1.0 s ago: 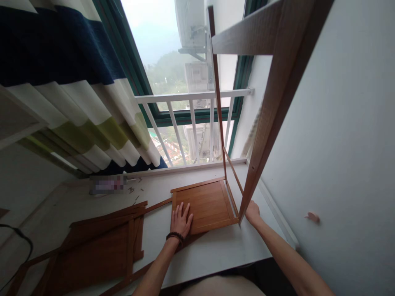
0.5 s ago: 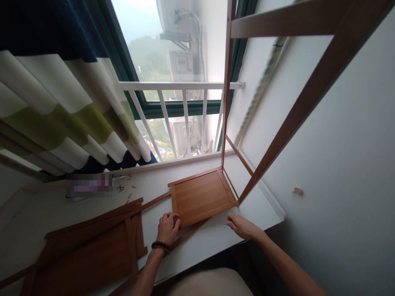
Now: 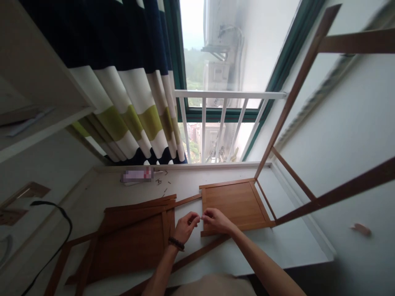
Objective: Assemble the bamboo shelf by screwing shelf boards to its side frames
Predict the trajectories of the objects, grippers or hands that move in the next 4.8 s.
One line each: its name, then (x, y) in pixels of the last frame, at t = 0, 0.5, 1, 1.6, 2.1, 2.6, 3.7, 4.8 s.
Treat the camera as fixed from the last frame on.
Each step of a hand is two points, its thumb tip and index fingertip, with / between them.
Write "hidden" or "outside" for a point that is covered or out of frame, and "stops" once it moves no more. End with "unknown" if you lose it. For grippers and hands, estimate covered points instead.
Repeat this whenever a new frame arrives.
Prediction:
bamboo shelf board with attached side frame: (235, 206) (235, 206) (235, 206) (235, 206) (235, 206) (235, 206) (246, 196) (246, 195)
small L-shaped hex key: (201, 218) (184, 187) (182, 184) stops
left hand: (200, 217)/(200, 221) (180, 188)/(180, 190) (172, 204)/(174, 199) (175, 218)/(174, 206) (169, 230)/(171, 229) (179, 254)/(180, 258) (224, 198)/(222, 194) (195, 263)/(198, 275)
right hand: (202, 217)/(204, 221) (208, 200)/(207, 201) (210, 202)/(208, 204) (222, 207)/(219, 205) (245, 211)/(243, 206) (250, 215)/(250, 206) (345, 194)/(329, 199) (255, 210)/(255, 208)

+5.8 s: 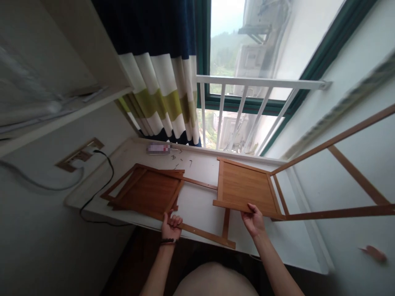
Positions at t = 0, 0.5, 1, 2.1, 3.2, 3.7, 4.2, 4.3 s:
ladder-shaped bamboo side frame: (173, 200) (178, 192) (179, 191) (153, 181) (239, 73) (195, 91) (187, 93) (191, 91)
left hand: (166, 211)/(173, 212) (174, 218)/(174, 223) (172, 212)/(170, 207) (137, 191)/(142, 190) (188, 159)/(188, 162) (208, 174)/(208, 176) (213, 181)/(213, 177) (213, 183)/(212, 178)
right hand: (247, 205)/(250, 202) (248, 206)/(250, 203) (254, 202)/(253, 200) (251, 201)/(251, 198) (253, 198)/(251, 196) stops

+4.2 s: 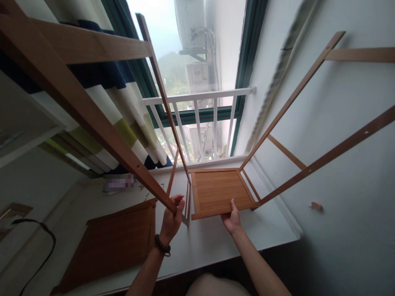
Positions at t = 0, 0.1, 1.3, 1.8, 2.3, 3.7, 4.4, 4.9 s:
bamboo shelf board with attached side frame: (220, 192) (218, 191) (221, 189) (225, 191) (224, 190) (228, 188) (224, 187) (223, 187)
ladder-shaped bamboo side frame: (136, 119) (141, 117) (176, 116) (232, 135) (238, 132) (214, 117) (260, 120) (254, 116)
left hand: (183, 202)/(183, 197) (185, 203)/(184, 198) (195, 213)/(191, 196) (193, 220)/(192, 196) (198, 221)/(198, 195) (204, 207)/(206, 203) (207, 210)/(211, 205) (207, 209)/(205, 194)
right hand: (231, 199)/(228, 197) (231, 198)/(227, 197) (230, 197)/(227, 196) (232, 197)/(231, 196) (232, 198)/(231, 197) (215, 202)/(215, 202) (209, 202)/(205, 202) (208, 202)/(201, 200)

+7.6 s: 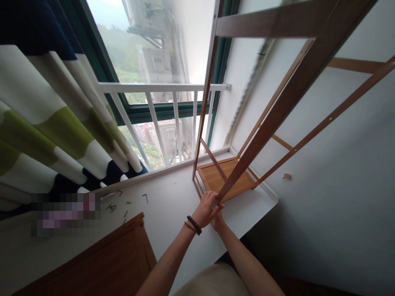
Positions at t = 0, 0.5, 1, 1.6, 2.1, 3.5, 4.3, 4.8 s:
ladder-shaped bamboo side frame: (241, 107) (219, 112) (244, 108) (249, 113) (243, 136) (246, 126) (235, 128) (157, 158)
left hand: (222, 205)/(221, 200) (221, 205)/(223, 197) (217, 206)/(221, 198) (202, 206)/(206, 200) (134, 206)/(130, 204) (209, 213)/(211, 211) (213, 210)/(212, 202) (214, 207)/(215, 205)

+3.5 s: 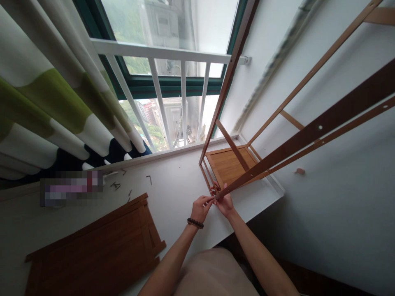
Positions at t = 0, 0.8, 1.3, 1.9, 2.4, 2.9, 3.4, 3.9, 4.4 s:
bamboo shelf board with attached side frame: (232, 166) (234, 166) (237, 167) (239, 167) (239, 166) (239, 166) (239, 167) (240, 167) (242, 165)
ladder-shaped bamboo side frame: (265, 111) (251, 113) (161, 140) (141, 203) (142, 198) (139, 186) (158, 156) (147, 122) (232, 86)
small dark screw: (210, 200) (214, 195) hidden hidden hidden hidden hidden hidden (198, 193)
left hand: (213, 201)/(216, 199) (217, 198)/(217, 190) (218, 195)/(219, 193) (216, 198)/(214, 199) (216, 207)/(216, 196) (207, 209)/(207, 200) (212, 198)/(212, 199) (215, 189)/(217, 187) (225, 188)/(230, 188)
right hand: (221, 186)/(216, 182) (224, 185)/(215, 183) (226, 185)/(215, 186) (231, 185)/(219, 185) (229, 185)/(219, 186) (229, 186)/(217, 186) (225, 186)/(217, 190) (226, 185)/(220, 186) (226, 183)/(221, 189)

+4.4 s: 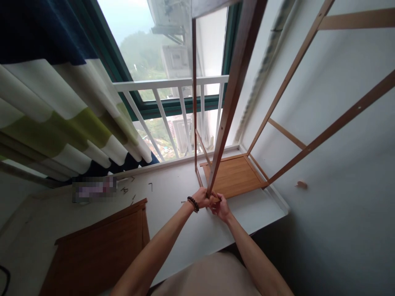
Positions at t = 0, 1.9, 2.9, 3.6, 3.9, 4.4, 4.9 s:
ladder-shaped bamboo side frame: (216, 103) (228, 112) (219, 122) (233, 130) (233, 132) (232, 134) (236, 135)
small dark screw: (184, 201) hidden (200, 201) (209, 206) stops
left hand: (211, 199)/(217, 199) (214, 199)/(218, 184) (198, 201)/(199, 198) (208, 205)/(208, 203) (209, 206)/(209, 205) (210, 204)/(210, 203) (212, 205)/(212, 205)

